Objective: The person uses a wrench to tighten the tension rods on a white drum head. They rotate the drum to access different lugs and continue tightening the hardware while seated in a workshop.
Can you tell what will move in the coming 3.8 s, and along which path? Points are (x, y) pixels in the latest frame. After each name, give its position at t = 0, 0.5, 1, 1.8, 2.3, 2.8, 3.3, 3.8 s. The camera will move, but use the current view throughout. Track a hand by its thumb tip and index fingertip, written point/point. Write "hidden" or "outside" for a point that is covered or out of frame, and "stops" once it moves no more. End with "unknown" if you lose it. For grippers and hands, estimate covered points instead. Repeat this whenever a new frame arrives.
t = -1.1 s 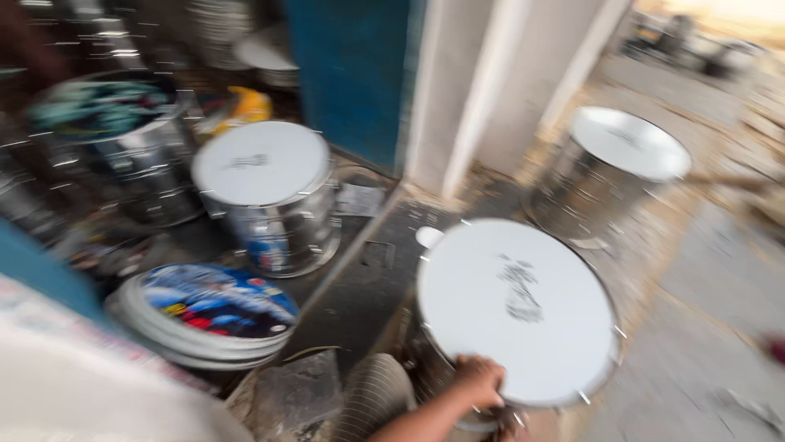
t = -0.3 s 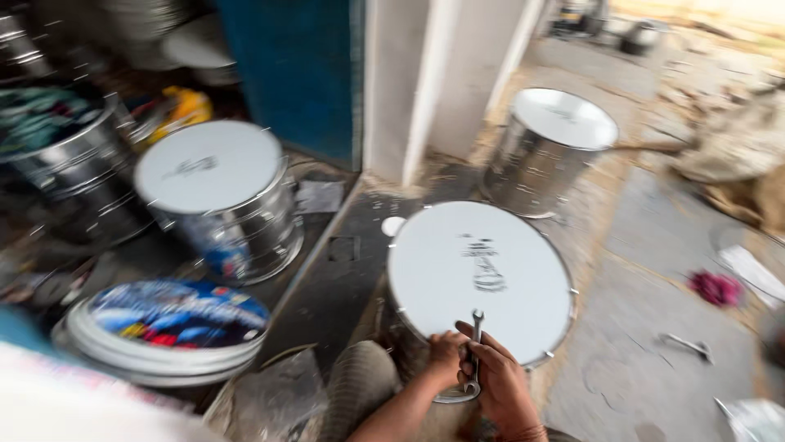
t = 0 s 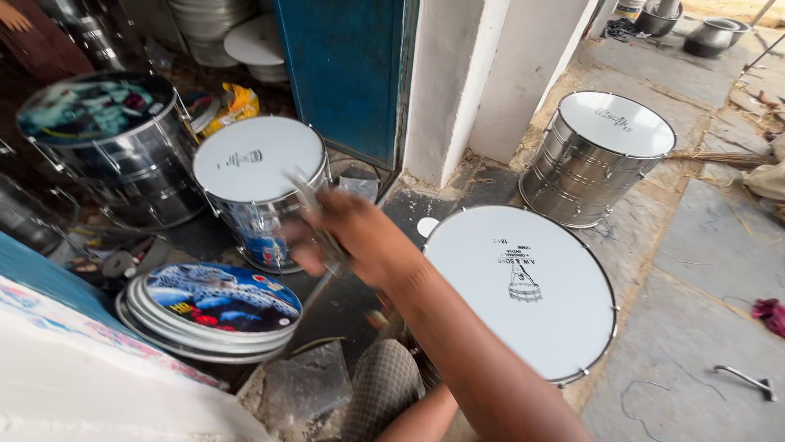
silver wrench: (316, 223) (516, 416) (490, 440) hidden hidden (480, 410) (462, 417) hidden
right hand: (325, 227)/(303, 212) (521, 401)/(497, 389) (495, 430)/(483, 421) (458, 380)/(457, 375) (496, 382)/(494, 380) (471, 407)/(470, 403) (456, 424)/(456, 421) (450, 391)/(445, 386)

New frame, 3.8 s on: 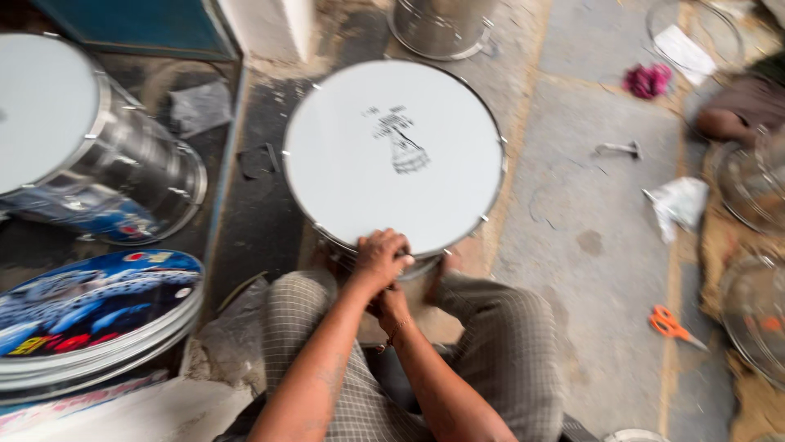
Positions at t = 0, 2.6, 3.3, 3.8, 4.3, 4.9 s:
left hand: (412, 261)/(405, 252) (431, 245)/(424, 238) (431, 232)/(421, 222) (415, 261)/(400, 244) stops

